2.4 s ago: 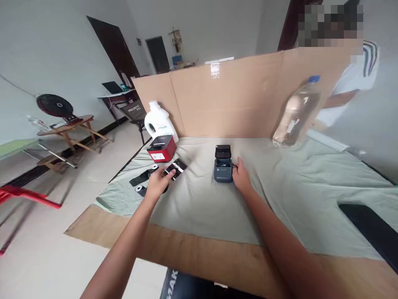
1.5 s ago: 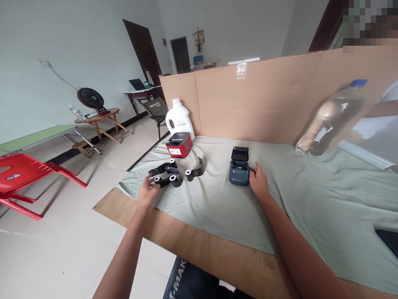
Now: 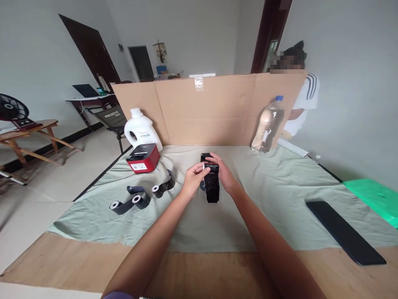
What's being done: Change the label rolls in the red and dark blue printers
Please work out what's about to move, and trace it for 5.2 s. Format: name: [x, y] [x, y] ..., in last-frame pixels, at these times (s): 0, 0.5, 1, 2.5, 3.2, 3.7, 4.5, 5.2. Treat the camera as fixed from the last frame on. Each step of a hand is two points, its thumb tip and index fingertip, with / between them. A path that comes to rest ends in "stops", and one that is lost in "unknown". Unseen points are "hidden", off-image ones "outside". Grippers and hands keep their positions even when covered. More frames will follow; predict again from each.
left hand: [210, 167]/[208, 163] [206, 169]/[208, 162] [205, 173]/[200, 162] [212, 184]/[210, 178] [212, 191]/[212, 191] [201, 175]/[200, 173] [205, 171]/[202, 165] [204, 170]/[200, 168]
right hand: [218, 157]/[210, 152] [208, 167]/[204, 163] [209, 168]/[204, 163] [212, 170]/[209, 165] [210, 171]/[208, 164] [209, 172]/[210, 165] [211, 171]/[211, 164] [217, 181]/[214, 169]

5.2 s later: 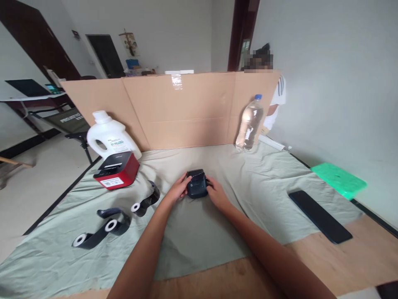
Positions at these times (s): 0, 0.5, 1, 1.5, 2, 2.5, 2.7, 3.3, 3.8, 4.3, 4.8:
dark blue label printer: [197, 184] [242, 163] [257, 158] stops
red and black label printer: [117, 171] [117, 171] [117, 171] [117, 171] [118, 170] [144, 156] [186, 167] [197, 177] stops
left hand: [192, 176]/[187, 173] [239, 159]/[232, 155] [255, 154]/[247, 151] [178, 167]/[178, 157] [101, 172]/[106, 172] [127, 161]/[129, 153] [173, 174]/[172, 161] [185, 183]/[183, 172] [186, 186]/[186, 178] [183, 182]/[185, 184] [193, 191]/[195, 182]
right hand: [207, 187]/[202, 173] [237, 173]/[244, 158] [253, 164]/[257, 157] [241, 188]/[246, 175] unknown

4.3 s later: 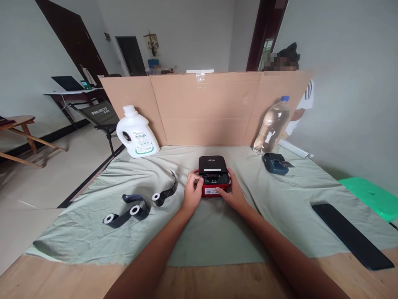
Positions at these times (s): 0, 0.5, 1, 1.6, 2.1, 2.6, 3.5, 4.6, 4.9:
black label roll with white core: [158, 199] [158, 199] [158, 199] [158, 199] [158, 199] [158, 199] [165, 174] [214, 171] [213, 174]
thin black label roll: hidden hidden hidden [211, 161] [140, 172] [143, 173] stops
left hand: [201, 178]/[202, 181] [210, 188]/[213, 180] [210, 189]/[213, 180] [204, 188]/[201, 179] [208, 186]/[202, 175] [208, 187]/[201, 175] [205, 187]/[201, 176] [208, 189]/[215, 182] [209, 189]/[217, 182]
right hand: [217, 187]/[226, 167] [229, 158]/[224, 151] [212, 170]/[208, 174] [209, 157]/[211, 156] [146, 169]/[146, 165] [143, 171]/[145, 165] [166, 165]/[169, 167] [212, 166]/[209, 167] [215, 156]/[217, 163]

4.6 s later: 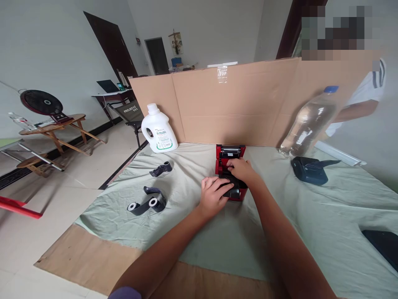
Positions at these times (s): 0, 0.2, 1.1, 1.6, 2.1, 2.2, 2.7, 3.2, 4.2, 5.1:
left hand: [225, 191]/[233, 185] [225, 192]/[234, 186] [228, 190]/[237, 182] [226, 194]/[234, 186] [229, 197]/[236, 188] [228, 198]/[236, 188] [226, 195]/[232, 184] [220, 188]/[219, 172] [222, 190]/[221, 175] [167, 168]/[167, 163]
right hand: [230, 167]/[227, 168] [234, 157]/[236, 164] [242, 152]/[242, 157] [243, 161]/[242, 158] [243, 163]/[242, 162] [243, 164]/[241, 162] [242, 171]/[240, 162] [242, 173]/[240, 161] [242, 173]/[242, 163] [244, 171]/[242, 165]

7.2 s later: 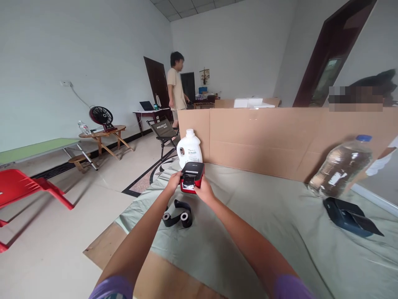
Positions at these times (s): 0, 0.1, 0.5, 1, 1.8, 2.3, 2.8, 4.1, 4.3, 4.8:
dark blue label printer: [347, 217] [347, 217] [347, 217] [347, 217] [270, 205] [255, 214] stops
left hand: [183, 173]/[187, 172] [181, 174]/[184, 173] [179, 172]/[179, 167] [290, 277]/[291, 255] [291, 282]/[290, 259] [269, 253]/[271, 255] [246, 206]/[245, 205] [243, 209]/[245, 207] [243, 212]/[245, 207] [240, 211]/[245, 210]

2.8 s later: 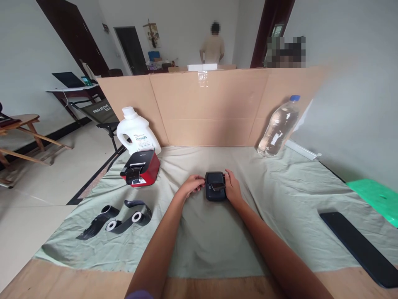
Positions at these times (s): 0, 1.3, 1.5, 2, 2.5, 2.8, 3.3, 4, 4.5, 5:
black label roll with white core: hidden hidden hidden hidden hidden [215, 182] [217, 177] [156, 209] [150, 218] [151, 216]
left hand: [206, 182]/[206, 181] [203, 186]/[206, 182] [203, 188]/[206, 183] [201, 188]/[207, 185] [202, 182]/[206, 178] [203, 177]/[206, 171] [214, 182]/[216, 180] [161, 209]/[156, 210] [154, 222]/[148, 218] [124, 236]/[121, 235]

